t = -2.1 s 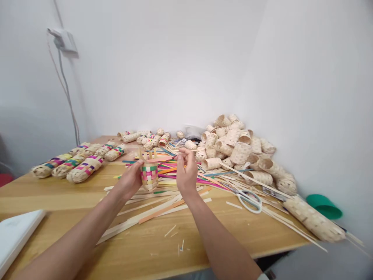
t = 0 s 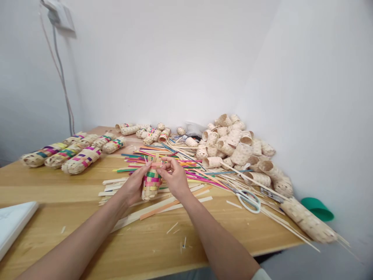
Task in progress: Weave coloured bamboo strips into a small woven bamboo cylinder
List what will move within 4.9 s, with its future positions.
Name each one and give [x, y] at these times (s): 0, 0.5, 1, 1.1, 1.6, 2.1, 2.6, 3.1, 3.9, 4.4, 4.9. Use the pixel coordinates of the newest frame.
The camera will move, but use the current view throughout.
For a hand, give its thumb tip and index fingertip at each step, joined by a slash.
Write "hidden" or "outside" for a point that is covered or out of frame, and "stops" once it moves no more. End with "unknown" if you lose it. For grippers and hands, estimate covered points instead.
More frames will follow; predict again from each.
pale orange bamboo strip: [160, 165] [163, 167] [158, 166] [158, 166] [159, 167] [158, 167] [158, 165] [154, 164] [150, 169] [153, 165] [156, 166]
left hand: [155, 161]/[159, 165] [157, 163]/[158, 165] [153, 160]/[156, 165] [153, 160]/[158, 165] [155, 163]/[158, 167] [155, 162]/[159, 166] [156, 163]/[157, 163] [155, 166]/[154, 158] [150, 162]/[154, 157] [150, 160]/[158, 162] [159, 164]/[158, 159]
right hand: [157, 169]/[160, 160] [162, 166]/[162, 166] [160, 167]/[157, 164] [159, 167]/[160, 162] [156, 169]/[156, 168] [154, 172]/[153, 171] [164, 163]/[162, 164] [162, 167]/[160, 167] [158, 170]/[156, 163] [154, 170]/[154, 163] [155, 168]/[160, 162]

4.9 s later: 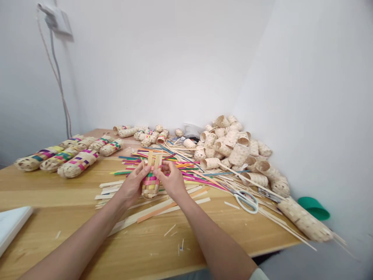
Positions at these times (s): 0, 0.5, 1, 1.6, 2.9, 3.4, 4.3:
small woven bamboo cylinder with green and pink bands: [152, 179] [149, 164] [161, 171] [153, 173] [150, 177] [151, 180] [141, 171]
pale orange bamboo strip: [153, 168] [151, 160] [162, 163] [156, 164] hidden hidden hidden
left hand: [156, 166]/[156, 161] [157, 171]/[146, 154] [158, 168]/[156, 158] [161, 171]/[158, 162] [154, 165]/[150, 169] [156, 170]/[154, 168] [125, 153]/[144, 154]
right hand: [152, 170]/[158, 164] [157, 166]/[159, 160] [169, 157]/[165, 159] [164, 163]/[161, 166] [153, 173]/[150, 175] [156, 171]/[153, 175] [156, 172]/[152, 165]

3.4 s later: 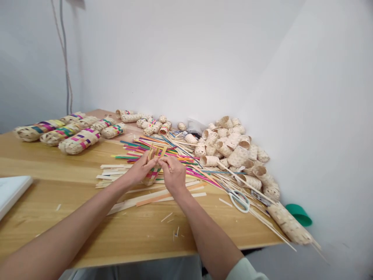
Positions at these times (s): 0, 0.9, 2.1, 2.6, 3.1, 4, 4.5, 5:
small woven bamboo cylinder with green and pink bands: [154, 167] [145, 158] [145, 160] [146, 159] [162, 149] [157, 155] [161, 156] [170, 161]
pale orange bamboo strip: hidden hidden hidden hidden [162, 142] [157, 150] [164, 152] [169, 150]
left hand: [161, 158]/[158, 156] [131, 137]/[148, 141] [132, 147]/[147, 148] [135, 145]/[145, 146] [143, 147]/[146, 145] [165, 159]/[159, 150] [166, 169]/[160, 148] [160, 157]/[163, 155]
right hand: [160, 160]/[156, 163] [160, 160]/[155, 154] [148, 169]/[150, 156] [149, 169]/[151, 158] [169, 154]/[163, 154] [162, 157]/[156, 155] [167, 153]/[167, 148] [179, 148]/[162, 155]

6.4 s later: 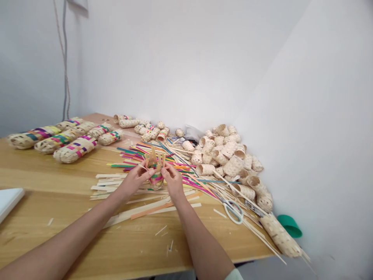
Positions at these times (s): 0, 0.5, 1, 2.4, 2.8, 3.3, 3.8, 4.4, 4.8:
small woven bamboo cylinder with green and pink bands: [155, 172] [157, 176] [152, 176] [149, 183] [148, 184] [148, 178] [149, 181] stops
left hand: [158, 170]/[159, 160] [157, 169]/[159, 163] [152, 163]/[160, 163] [156, 169]/[155, 174] [158, 170]/[155, 171] [154, 165]/[153, 166] [157, 171]/[154, 169] [160, 174]/[157, 170] [158, 170]/[156, 170]

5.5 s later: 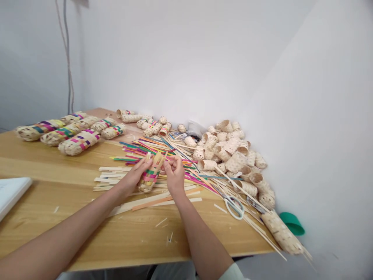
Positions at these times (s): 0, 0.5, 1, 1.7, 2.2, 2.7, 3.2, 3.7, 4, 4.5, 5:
small woven bamboo cylinder with green and pink bands: [151, 174] [150, 172] [150, 173] [148, 167] [153, 168] [153, 170] [151, 165] [154, 167] [150, 169] [153, 171] [155, 169]
pale orange bamboo strip: [156, 165] hidden hidden [151, 159] [151, 159] [151, 159] [152, 159] hidden hidden hidden hidden
left hand: [155, 160]/[156, 158] [156, 163]/[154, 155] [156, 165]/[152, 164] [145, 152]/[153, 153] [153, 159]/[156, 152] [153, 165]/[155, 156] [148, 159]/[153, 154] [155, 159]/[156, 153] [152, 157]/[154, 154] [153, 163]/[155, 154] [157, 164]/[157, 152]
right hand: [163, 162]/[167, 159] [156, 165]/[160, 164] [155, 167]/[160, 166] [148, 170]/[152, 155] [157, 165]/[160, 158] [158, 166]/[158, 161] [150, 170]/[156, 156] [149, 174]/[161, 156] [154, 167]/[156, 159] [159, 164]/[157, 162] [163, 162]/[161, 161]

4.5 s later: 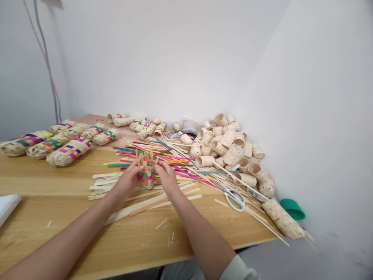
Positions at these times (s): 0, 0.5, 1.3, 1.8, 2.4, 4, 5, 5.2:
pale orange bamboo strip: hidden hidden [152, 161] [154, 163] [149, 167] hidden [147, 170] [149, 169]
left hand: [147, 165]/[149, 156] [151, 166]/[151, 154] [148, 164]/[147, 153] [155, 169]/[150, 153] [140, 159]/[143, 152] [145, 169]/[143, 175] [152, 177]/[154, 165] [152, 177]/[154, 165]
right hand: [154, 165]/[152, 164] [157, 163]/[156, 162] [156, 166]/[156, 157] [162, 161]/[159, 162] [156, 167]/[154, 168] [152, 169]/[151, 173] stops

